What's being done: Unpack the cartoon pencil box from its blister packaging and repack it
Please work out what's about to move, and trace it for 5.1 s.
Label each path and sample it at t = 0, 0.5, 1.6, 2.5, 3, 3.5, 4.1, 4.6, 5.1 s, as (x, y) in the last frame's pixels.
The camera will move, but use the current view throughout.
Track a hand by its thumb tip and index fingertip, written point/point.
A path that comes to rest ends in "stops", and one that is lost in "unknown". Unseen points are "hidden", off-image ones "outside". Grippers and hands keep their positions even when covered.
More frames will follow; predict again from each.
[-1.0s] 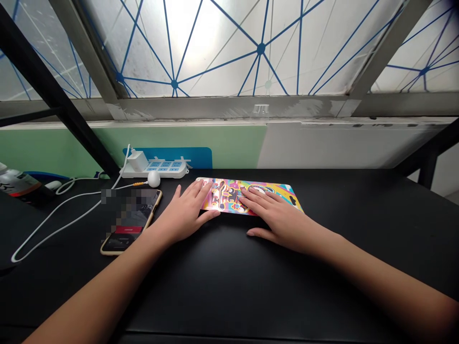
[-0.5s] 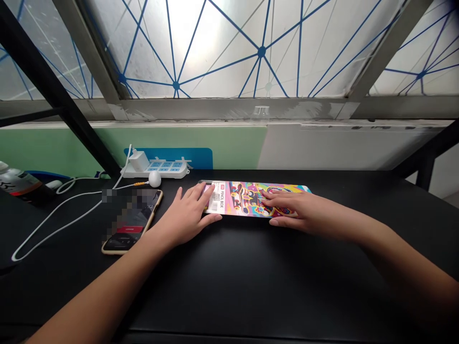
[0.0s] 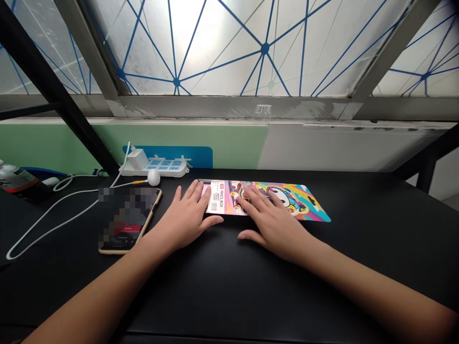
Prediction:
colorful cartoon backing card: (267, 201) (267, 200) (313, 195) (249, 247) (237, 224) (238, 224) (239, 225) (235, 221) (235, 221)
left hand: (220, 216)/(210, 189) (221, 214)/(217, 183) (209, 195)/(202, 186) (199, 191)/(201, 183) (202, 195)/(201, 182) (200, 193)/(200, 182) (200, 197)/(199, 184) (204, 200)/(199, 182) (205, 213)/(203, 180)
right hand: (236, 234)/(237, 198) (211, 226)/(214, 194) (289, 200)/(266, 189) (199, 263)/(194, 235) (199, 244)/(192, 225) (198, 247)/(195, 224) (196, 246)/(197, 223) (225, 199)/(228, 202) (243, 191)/(244, 180)

